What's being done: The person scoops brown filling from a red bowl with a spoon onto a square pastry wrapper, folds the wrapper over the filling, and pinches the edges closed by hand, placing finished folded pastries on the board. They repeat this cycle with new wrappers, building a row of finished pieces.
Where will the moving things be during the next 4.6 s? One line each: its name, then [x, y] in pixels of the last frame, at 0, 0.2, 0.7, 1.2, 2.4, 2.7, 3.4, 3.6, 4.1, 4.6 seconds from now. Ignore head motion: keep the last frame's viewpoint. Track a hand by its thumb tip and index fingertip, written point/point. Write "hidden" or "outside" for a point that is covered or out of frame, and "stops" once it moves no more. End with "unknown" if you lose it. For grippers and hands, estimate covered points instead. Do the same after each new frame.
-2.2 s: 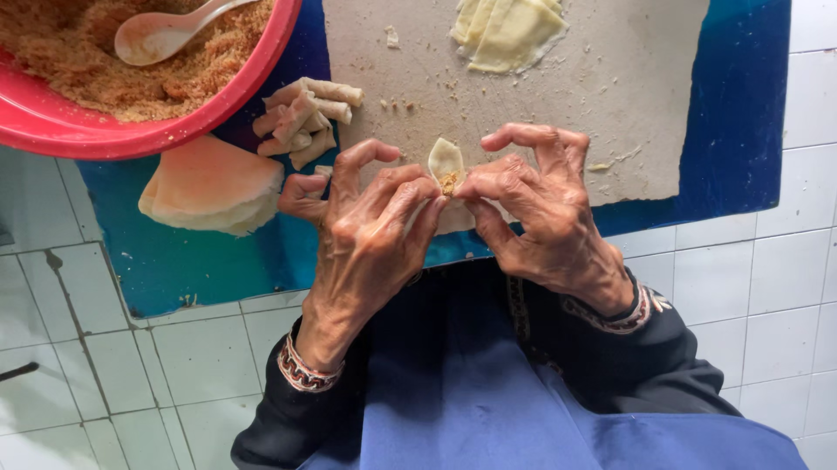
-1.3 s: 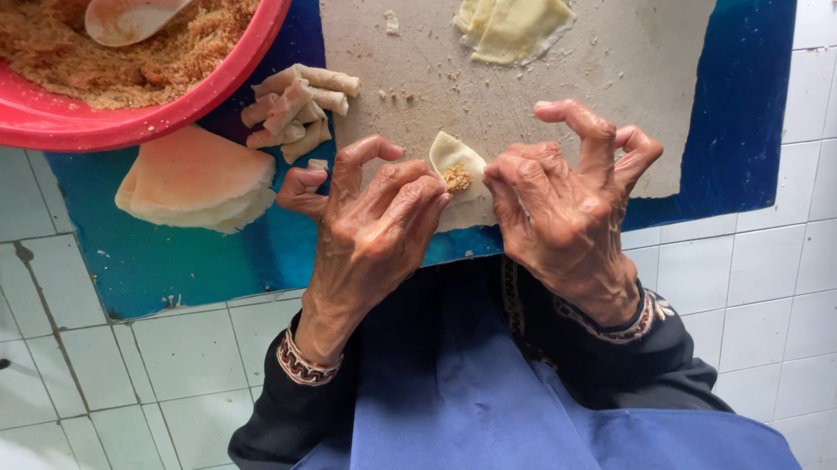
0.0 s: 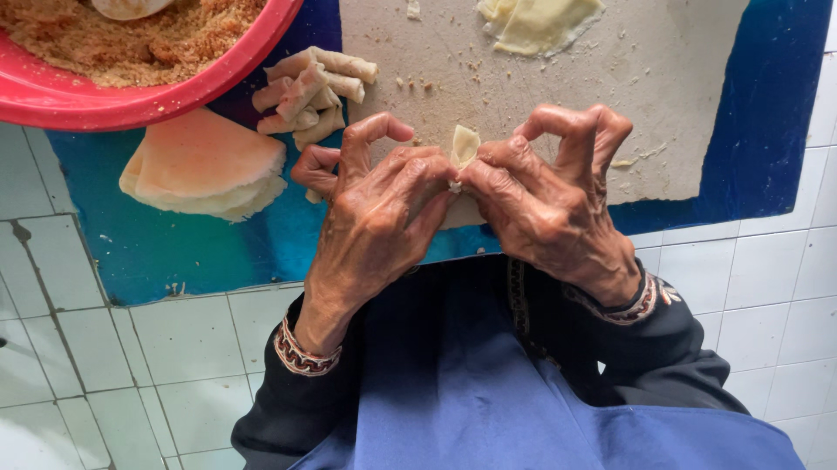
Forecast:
pale pastry wrapper: [463, 154] [464, 146] [446, 131] [444, 135] [430, 119] [429, 118] [426, 119] [411, 118] [398, 89] [397, 94]
left hand: [453, 186]/[451, 172] [458, 176]/[451, 166] [427, 180]/[430, 163] [433, 175]/[430, 160] [414, 148]/[410, 120] [415, 148]/[411, 123] [409, 140]/[402, 108] [398, 148]/[387, 93] [312, 129]/[297, 95] [282, 158]/[231, 161]
right hand: [466, 186]/[469, 165] [471, 175]/[475, 157] [448, 157]/[453, 140] [452, 166]/[452, 145] [443, 144]/[449, 126] [439, 136]/[440, 115] [437, 123]/[429, 103] [427, 147]/[427, 111] [408, 120]/[408, 51] [401, 107]/[402, 84]

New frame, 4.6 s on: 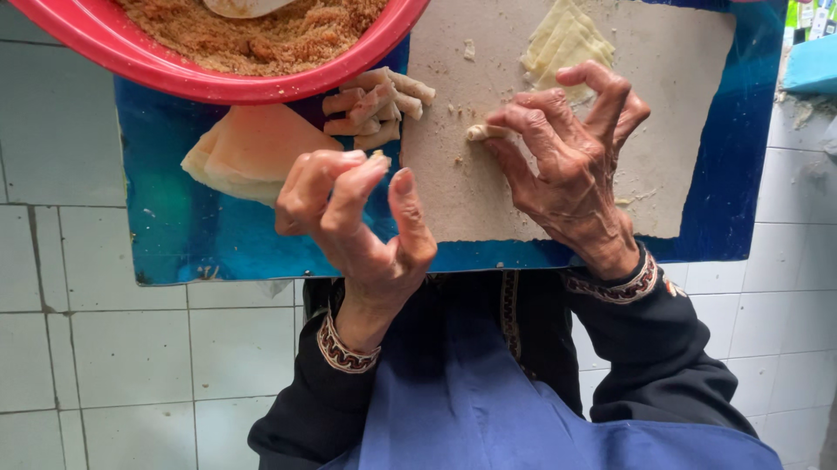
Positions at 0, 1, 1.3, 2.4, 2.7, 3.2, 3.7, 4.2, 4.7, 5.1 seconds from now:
white plastic spoon: [249, 5] [249, 5] [249, 5] [249, 5] [249, 5] [249, 5] [249, 5] outside outside outside
pale pastry wrapper: [487, 132] [508, 125] [424, 122] hidden hidden hidden hidden hidden hidden hidden
pale pastry wrapper: hidden hidden hidden [552, 64] [613, 27] [493, 153] [508, 152] stops
left hand: [401, 171]/[376, 167] [421, 160]/[389, 156] [381, 177]/[339, 182] [535, 104]/[601, 41] [533, 95]/[599, 20] [480, 184]/[507, 145] [490, 197]/[481, 172] [492, 196]/[474, 168] stops
right hand: [485, 143]/[495, 124] [507, 141]/[508, 119] [436, 136]/[433, 107] [602, 73]/[610, 63] outside/[676, 15] [513, 176]/[522, 164] [537, 100]/[542, 88] outside outside outside

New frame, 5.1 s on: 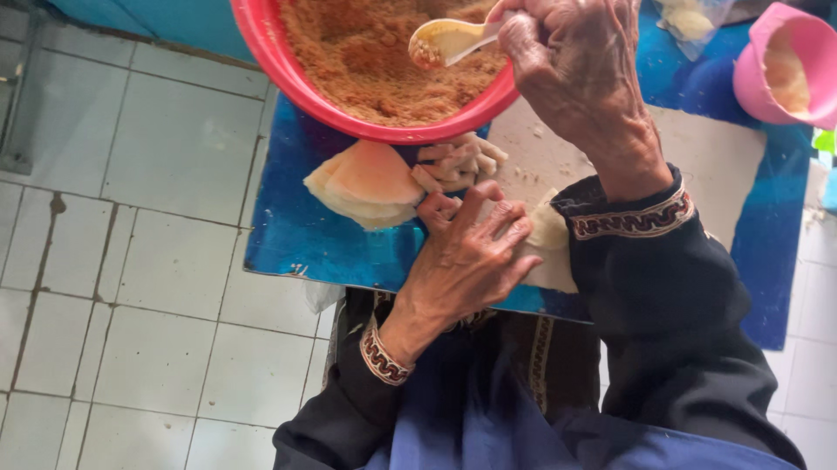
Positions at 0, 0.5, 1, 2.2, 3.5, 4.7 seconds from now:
white plastic spoon: [464, 38] [528, 54] [535, 50] [594, 224] [609, 209] [461, 84]
pale pastry wrapper: [545, 222] [545, 222] [545, 222] [543, 234] [546, 234] [526, 233]
left hand: [534, 262]/[523, 227] [538, 261]/[527, 232] [534, 261]/[526, 231] [524, 252]/[525, 223] [522, 255]/[523, 224] [525, 245]/[522, 239]
right hand: [517, 11]/[500, 23] [587, 39]/[564, 48] [598, 40]/[592, 80] [632, 230]/[626, 226] [646, 217]/[637, 210] [581, 243]/[592, 239]

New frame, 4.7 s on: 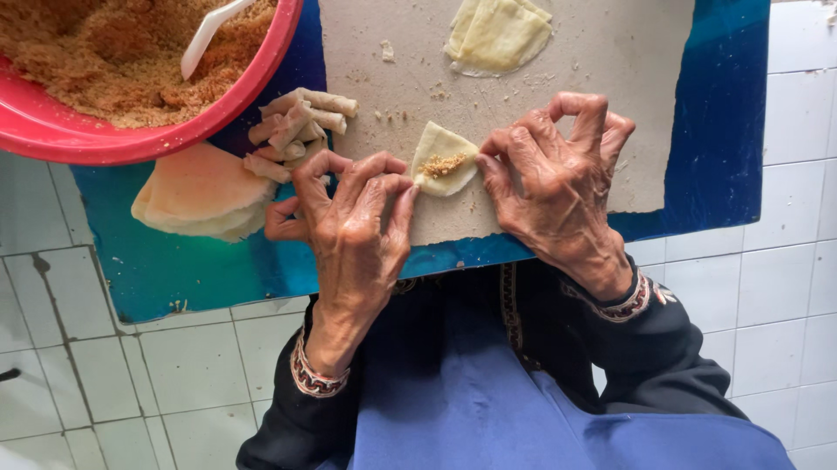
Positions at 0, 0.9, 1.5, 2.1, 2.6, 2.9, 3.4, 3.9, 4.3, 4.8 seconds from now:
pale pastry wrapper: [443, 162] [441, 157] [438, 153] [436, 148] [432, 138] [432, 138] [433, 141] [436, 140] stops
left hand: [413, 190]/[403, 186] [427, 177]/[426, 153] [434, 193]/[440, 165] [434, 194]/[427, 168] [422, 165]/[423, 151] [429, 169]/[425, 156] [429, 179]/[422, 157] [426, 182]/[426, 147] [422, 180]/[419, 148] [397, 182]/[417, 138]
right hand: [487, 162]/[494, 155] [461, 178]/[455, 156] [452, 180]/[449, 164] [457, 178]/[450, 156] [442, 161]/[443, 149] [448, 159]/[453, 141] [452, 164]/[449, 149] [450, 169]/[452, 149] [448, 162]/[445, 138] [443, 147]/[450, 130]

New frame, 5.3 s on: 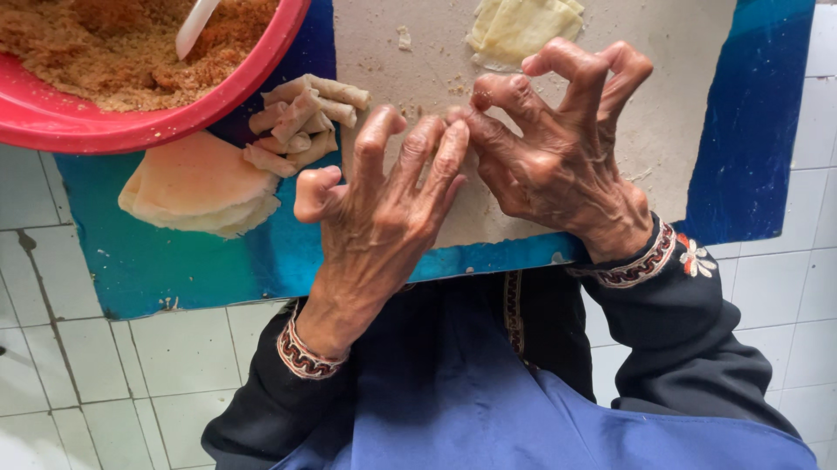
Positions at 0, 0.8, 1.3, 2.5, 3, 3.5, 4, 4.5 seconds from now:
white plastic spoon: [199, 18] [199, 18] [199, 18] [199, 18] [199, 18] [199, 18] [199, 18] outside
pale pastry wrapper: hidden hidden hidden [507, 1] outside [466, 133] [406, 171] [359, 195]
left hand: [442, 175]/[445, 118] [299, 154]/[285, 118] [434, 89]/outside [411, 81]/outside [405, 73]/outside [443, 140]/[473, 51] [385, 206]/[403, 193] [398, 185]/[390, 183]
right hand: [480, 145]/[471, 122] [525, 77]/[530, 60] [513, 53]/[515, 37] [474, 79]/[499, 52] outside [484, 102]/[495, 92] [459, 181]/[447, 162] outside

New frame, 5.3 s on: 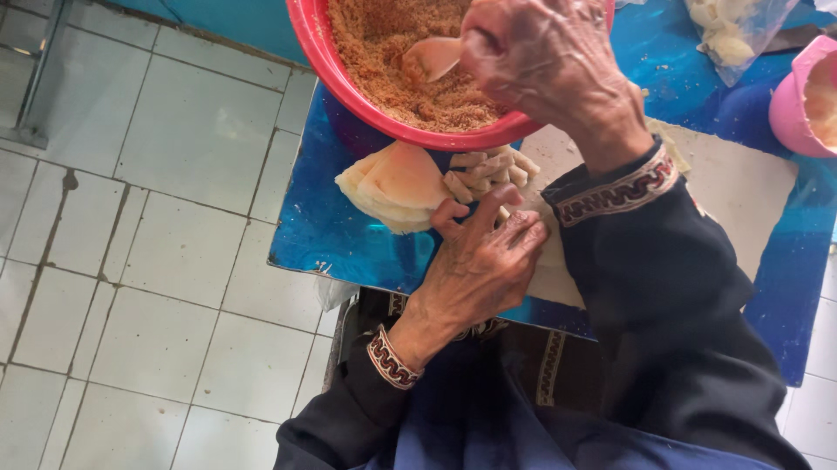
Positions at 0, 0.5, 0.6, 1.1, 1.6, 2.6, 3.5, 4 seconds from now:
white plastic spoon: [442, 55] [599, 186] [594, 219] [577, 255] [586, 254] [490, 100] stops
pale pastry wrapper: [575, 247] [575, 247] [575, 247] [590, 249] [579, 249] [584, 255] [609, 246] [601, 242]
left hand: [525, 252]/[537, 232] [517, 264]/[527, 225] [518, 263]/[530, 225] [518, 262]/[532, 227] [518, 261]/[530, 225] [510, 277]/[512, 255] [548, 263]/[551, 252] [536, 261]/[545, 245]
right hand: [474, 29]/[471, 41] [647, 185]/[643, 186] [635, 214]/[632, 217] [609, 268]/[605, 250] [616, 270]/[625, 253] [579, 260]/[592, 251] [563, 266]/[570, 253] [563, 266]/[566, 254]

